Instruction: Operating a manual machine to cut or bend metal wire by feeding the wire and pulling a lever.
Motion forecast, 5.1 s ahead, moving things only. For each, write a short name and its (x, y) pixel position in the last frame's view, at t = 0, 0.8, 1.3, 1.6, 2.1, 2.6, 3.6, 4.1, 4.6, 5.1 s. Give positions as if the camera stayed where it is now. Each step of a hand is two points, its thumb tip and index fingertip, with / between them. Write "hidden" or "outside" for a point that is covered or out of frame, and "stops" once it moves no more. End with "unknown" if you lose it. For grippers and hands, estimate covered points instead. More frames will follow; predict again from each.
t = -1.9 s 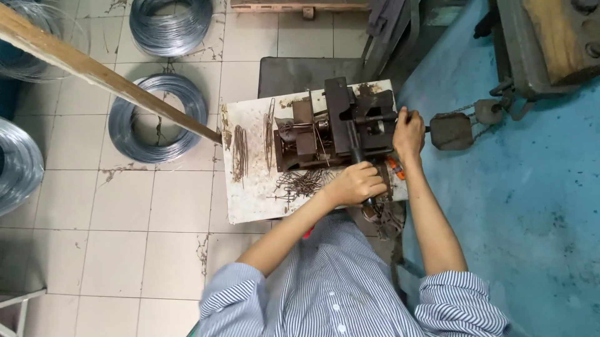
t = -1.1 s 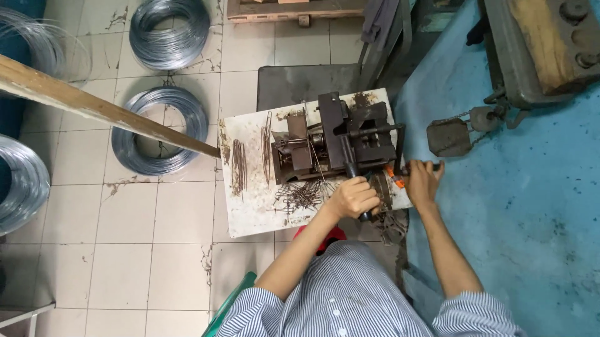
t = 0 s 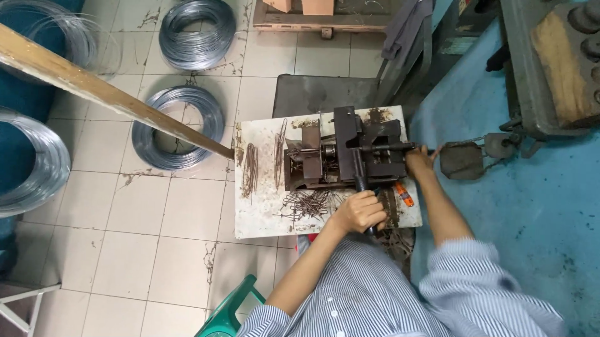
black metal crank handle: (412, 149) (435, 156) (426, 109) (416, 109) (414, 151) (436, 158) (417, 143) (424, 171) (439, 127) (421, 108)
left hand: (387, 222)/(380, 216) (394, 215)/(385, 214) (413, 236)/(376, 219) (407, 224)/(389, 211) (408, 214)/(397, 205) (415, 226)/(410, 198) (407, 212)/(406, 193) (407, 213)/(403, 194) (387, 203)/(385, 214) (395, 206)/(396, 197)
right hand: (409, 157)/(407, 154) (473, 150)/(485, 149) (458, 80)/(457, 58) (423, 100)/(431, 69) (409, 180)/(411, 167) (477, 172)/(478, 168) (413, 154)/(411, 148) (443, 199)/(436, 195) (491, 115)/(491, 94) (433, 85)/(431, 69)

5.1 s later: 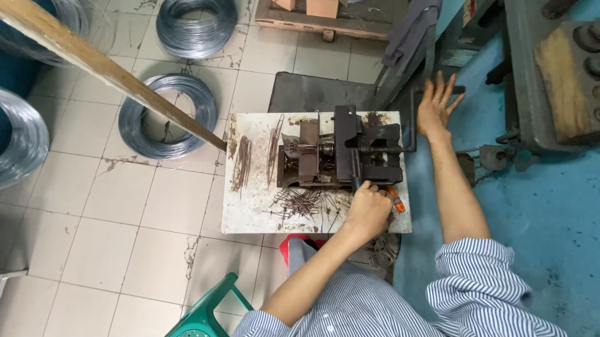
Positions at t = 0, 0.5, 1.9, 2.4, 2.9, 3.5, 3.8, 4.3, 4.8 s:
black hinged lever with handle: (355, 164) (354, 165) (355, 162) (355, 163) (355, 161) (356, 163) (356, 163) (355, 167) (354, 82)
black metal crank handle: (413, 119) (406, 161) (424, 116) (403, 133) (407, 164) (411, 179) (408, 167) stops
left hand: (382, 214)/(384, 205) (389, 209)/(386, 197) (383, 215)/(377, 216) (396, 217)/(395, 197) (392, 209)/(391, 194) (392, 210)/(391, 194) (399, 199)/(400, 189) (322, 162)/(314, 144) (321, 164)/(315, 143)
right hand: (427, 98)/(426, 82) (401, 189)/(403, 173) (453, 91)/(466, 73) (402, 109)/(406, 109) (405, 197)/(411, 189) (412, 213)/(418, 204) (403, 200)/(406, 190) (354, 234)/(355, 215) (371, 45)/(355, 57)

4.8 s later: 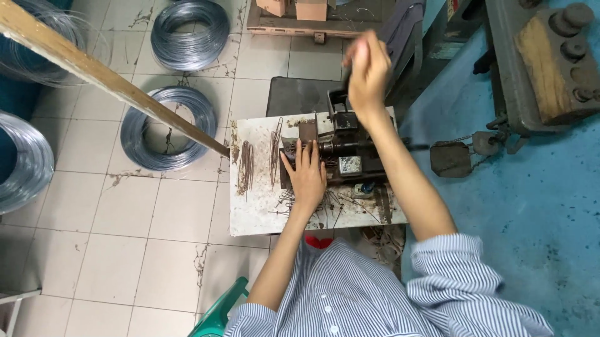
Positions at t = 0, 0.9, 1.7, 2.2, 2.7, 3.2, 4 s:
black hinged lever with handle: (349, 80) (331, 47) stops
black metal crank handle: (405, 145) (405, 145) (424, 150) (411, 148) stops
left hand: (323, 161)/(315, 141) (325, 166)/(316, 141) (325, 165)/(318, 147) (317, 169)/(295, 149) (269, 210)/(260, 200) (258, 199)/(247, 192) (251, 200)/(254, 197)
right hand: (362, 45)/(348, 57) (356, 70)/(369, 60) (430, 135)/(415, 144) (369, 138)/(373, 135) (290, 209)/(287, 205) (301, 206)/(298, 198) (303, 214)/(301, 209)

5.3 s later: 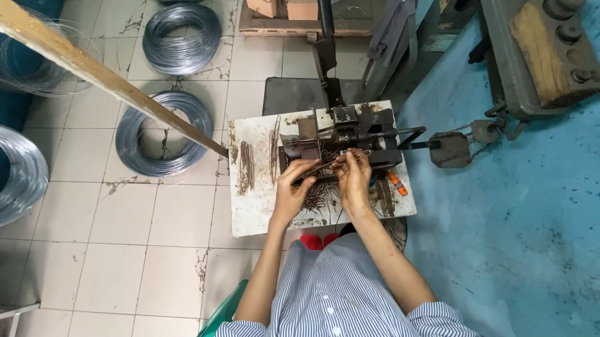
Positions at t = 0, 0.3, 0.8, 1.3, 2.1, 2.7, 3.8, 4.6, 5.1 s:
small bunch of short wires: (326, 163) (326, 165) (333, 149) (313, 140) (322, 142) (326, 144) (321, 139) hidden hidden
left hand: (316, 175)/(319, 164) (313, 176)/(324, 165) (314, 158)/(326, 151) (290, 150)/(294, 142) (305, 149)/(305, 146) (297, 157)/(304, 144) (318, 162)/(311, 145) (324, 173)/(312, 146) (327, 174)/(324, 145)
right hand: (350, 153)/(350, 152) (343, 154)/(343, 154) (351, 137)/(351, 132) (333, 140)/(334, 136) (339, 146)/(343, 130) (350, 146)/(353, 146) (323, 189)/(320, 175) (413, 133)/(434, 129) (404, 129)/(422, 126)

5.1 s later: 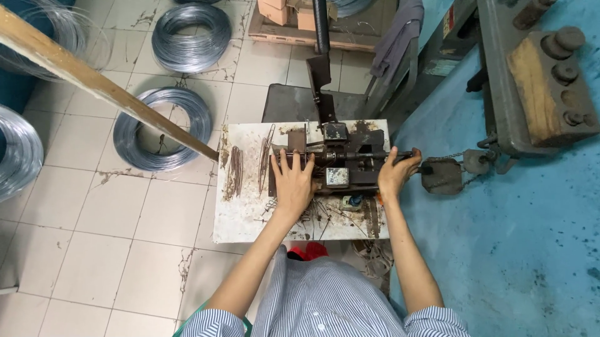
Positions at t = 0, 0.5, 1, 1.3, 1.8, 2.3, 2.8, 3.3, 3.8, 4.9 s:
black hinged lever with handle: (322, 53) (322, 53) (322, 53) (322, 53) (322, 53) (322, 53) (322, 53) (322, 56) (346, 150) (340, 173)
black metal crank handle: (403, 159) (400, 161) (402, 162) (401, 162) (396, 150) (395, 154) (395, 159) (389, 163) stops
left hand: (313, 187)/(312, 157) (311, 183)/(311, 158) (313, 182)/(306, 154) (311, 181)/(306, 154) (310, 181)/(305, 155) (309, 181)/(304, 156) (308, 140)/(301, 133) (325, 77)/(306, 66) (392, 174)/(391, 164) (368, 233)/(362, 230)
right hand: (396, 148)/(415, 148) (399, 150)/(400, 151) (405, 151)/(401, 156) (397, 150)/(395, 159) (397, 146)/(395, 144) (392, 144)/(389, 145) (394, 148)/(395, 165) (365, 156)/(368, 142) (368, 156)/(375, 149) (391, 187)/(400, 171)

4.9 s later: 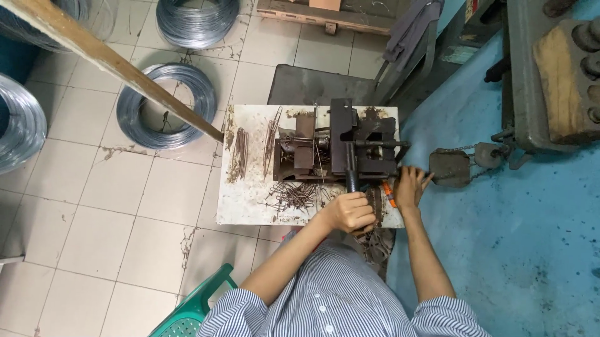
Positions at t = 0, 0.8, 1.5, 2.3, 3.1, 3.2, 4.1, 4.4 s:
black metal crank handle: (401, 154) (424, 152) (406, 115) (401, 144) (424, 153) (425, 142) (406, 153) (413, 174)
left hand: (374, 221)/(368, 218) (377, 238)/(374, 222) (398, 208)/(395, 195) (393, 200)/(386, 197) (375, 206)/(369, 211) (376, 209)/(370, 214) (390, 200)/(387, 188) (392, 202)/(388, 190)
right hand: (398, 177)/(408, 161) (477, 140)/(477, 139) (418, 106)/(419, 86) (404, 173)/(398, 154) (468, 144)/(482, 141) (485, 120)/(487, 119) (404, 184)/(403, 169) (430, 206)/(428, 201)

